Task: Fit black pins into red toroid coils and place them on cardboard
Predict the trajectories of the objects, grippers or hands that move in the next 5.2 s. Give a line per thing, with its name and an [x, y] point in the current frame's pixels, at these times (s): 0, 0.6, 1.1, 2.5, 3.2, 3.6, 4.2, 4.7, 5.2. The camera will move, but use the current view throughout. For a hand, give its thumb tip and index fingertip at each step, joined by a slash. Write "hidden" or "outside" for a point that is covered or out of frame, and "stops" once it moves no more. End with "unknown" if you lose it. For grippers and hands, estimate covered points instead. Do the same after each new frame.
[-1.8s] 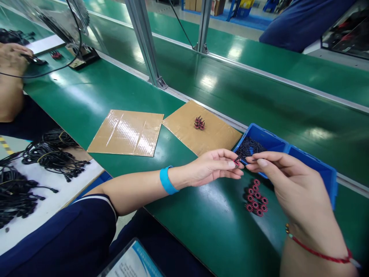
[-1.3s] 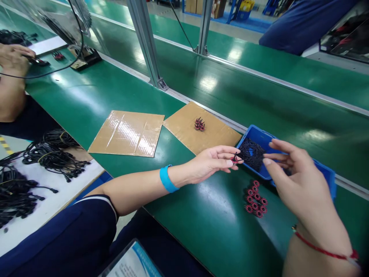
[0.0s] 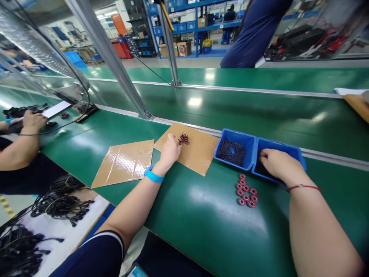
red toroid coil: [240, 192] [232, 181] [225, 172] [219, 164] [220, 164] [221, 168] [219, 166] stops
left hand: [179, 145]/[177, 137] [238, 213]/[238, 198] [228, 177]/[225, 170] [220, 168]/[216, 162] [216, 162]/[218, 162] [217, 165]/[220, 167] [218, 164]/[222, 161] [218, 163]/[221, 162] [219, 166]/[221, 161]
right hand: [262, 155]/[259, 158] [265, 155]/[260, 158] [258, 150]/[250, 152] [224, 161]/[225, 164] [221, 161]/[223, 162] [223, 160]/[226, 167] [227, 154]/[231, 157] [227, 155]/[230, 158] [222, 159]/[227, 162]

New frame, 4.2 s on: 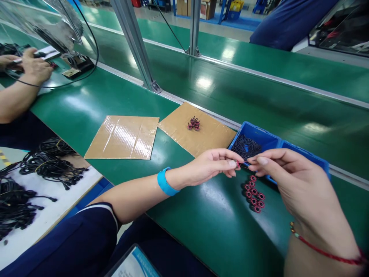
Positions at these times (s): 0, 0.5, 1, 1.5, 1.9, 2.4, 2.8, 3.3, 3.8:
red toroid coil: [238, 165] [237, 165] [238, 164] [237, 163] [236, 162] [236, 159] [235, 156] [239, 164] [236, 159]
thin black pin: [245, 164] [244, 164] [242, 164] [242, 161] [241, 159] [239, 156] [240, 152] [241, 159] [240, 156]
left hand: [241, 165]/[243, 162] [243, 165]/[243, 162] [243, 169]/[243, 161] [241, 168]/[243, 160] [241, 168]/[242, 159] [241, 163]/[242, 156] [238, 160]/[241, 153] [242, 169]/[240, 151] [239, 163]/[236, 150]
right hand: [255, 156]/[255, 159] [254, 157]/[254, 160] [246, 159]/[247, 163] [246, 160]/[245, 158] [244, 158]/[243, 158] [241, 156]/[240, 159] [248, 161]/[241, 154] [242, 161]/[239, 164] [243, 160]/[241, 159]

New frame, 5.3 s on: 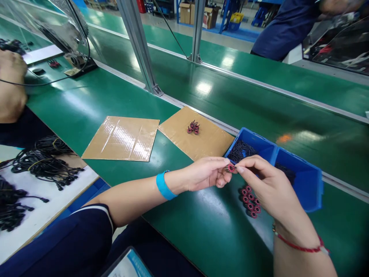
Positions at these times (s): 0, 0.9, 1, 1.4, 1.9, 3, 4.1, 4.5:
red toroid coil: [232, 168] [226, 160] [226, 161] [229, 165] [231, 163] [234, 167] stops
blue bin of black pins: [250, 152] [251, 151] [251, 152] [262, 158] [260, 155] stops
blue bin of black pins: [296, 177] [299, 177] [298, 177] [314, 180] [306, 173] stops
thin black pin: hidden hidden hidden hidden [258, 158] [245, 164] [247, 163] [250, 163]
left hand: [232, 160]/[232, 170] [224, 158]/[226, 159] [225, 159]/[226, 160] [228, 161]/[229, 164] [232, 161]/[229, 162] [235, 164]/[235, 164] [236, 166]/[237, 165] [236, 167]/[236, 167]
right hand: [236, 166]/[234, 171] [238, 157]/[236, 153] [242, 157]/[238, 155] [255, 156]/[250, 157] [261, 158]/[258, 158] [256, 161]/[259, 159] [253, 164]/[252, 163] [257, 166]/[258, 163]

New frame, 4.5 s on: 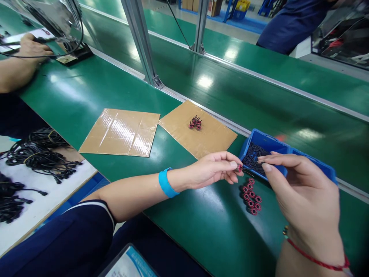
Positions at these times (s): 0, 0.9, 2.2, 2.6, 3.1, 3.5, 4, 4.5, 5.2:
red toroid coil: [239, 168] [240, 167] [237, 159] [237, 160] [239, 161] [233, 154] [199, 141] [189, 124] [192, 125]
thin black pin: [256, 162] [254, 160] [253, 161] [248, 161] [247, 159] [235, 151] hidden hidden hidden
left hand: [240, 166]/[240, 166] [240, 164]/[241, 164] [237, 157]/[236, 157] [238, 158]/[237, 158] [238, 161]/[239, 155] [235, 157]/[235, 152] [197, 144]/[199, 143] [184, 128]/[187, 122] [236, 192]/[240, 185]
right hand: [263, 165]/[264, 163] [261, 165]/[254, 159] [262, 166]/[257, 161] [256, 166]/[251, 161] [256, 165]/[249, 156] [265, 158]/[266, 146] [281, 163]/[287, 144] [286, 164]/[287, 148] [285, 165]/[274, 165]

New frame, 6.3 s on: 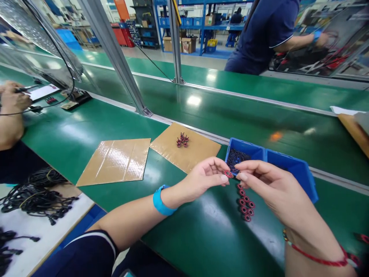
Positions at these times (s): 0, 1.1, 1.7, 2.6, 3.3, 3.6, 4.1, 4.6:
red toroid coil: [229, 175] [223, 169] [229, 177] [227, 174] [225, 170] stops
thin black pin: [235, 174] [230, 166] [234, 175] [233, 172] [233, 169] [232, 169] [232, 169] [232, 165]
left hand: [232, 179]/[227, 172] [229, 174]/[222, 165] [230, 174]/[231, 176] [230, 174]/[227, 170] [227, 171]/[224, 166] [227, 171]/[224, 167] [228, 171]/[224, 166] [227, 171]/[230, 165]
right hand: [236, 173]/[233, 170] [239, 175]/[237, 178] [233, 173]/[231, 175] [233, 172]/[233, 176] [240, 164]/[241, 164] [238, 165]/[240, 166] [234, 167]/[237, 169] [235, 168]/[234, 165]

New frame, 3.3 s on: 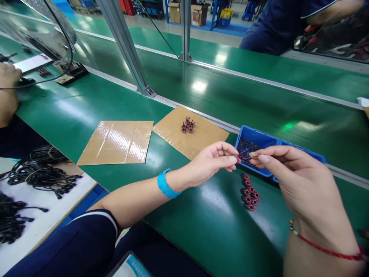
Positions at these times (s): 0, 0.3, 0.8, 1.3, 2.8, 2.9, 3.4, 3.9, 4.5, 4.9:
blue bin of black pins: [301, 162] [301, 162] [301, 162] [301, 162] [301, 162] [301, 162] [303, 171] [298, 164] stops
left hand: [241, 160]/[236, 155] [241, 160]/[236, 155] [242, 160]/[236, 155] [240, 160]/[243, 154] [237, 158]/[233, 153] [235, 159]/[233, 154] [233, 160]/[235, 154] [232, 159]/[234, 154] [238, 158]/[239, 152] [239, 159]/[238, 152]
right hand: [256, 153]/[257, 154] [254, 154]/[255, 155] [247, 157]/[249, 158] [248, 158]/[247, 154] [251, 158]/[250, 161] [263, 150]/[261, 154] [243, 161]/[242, 159] [250, 153]/[247, 154] [241, 155]/[238, 156] [256, 150]/[255, 152]

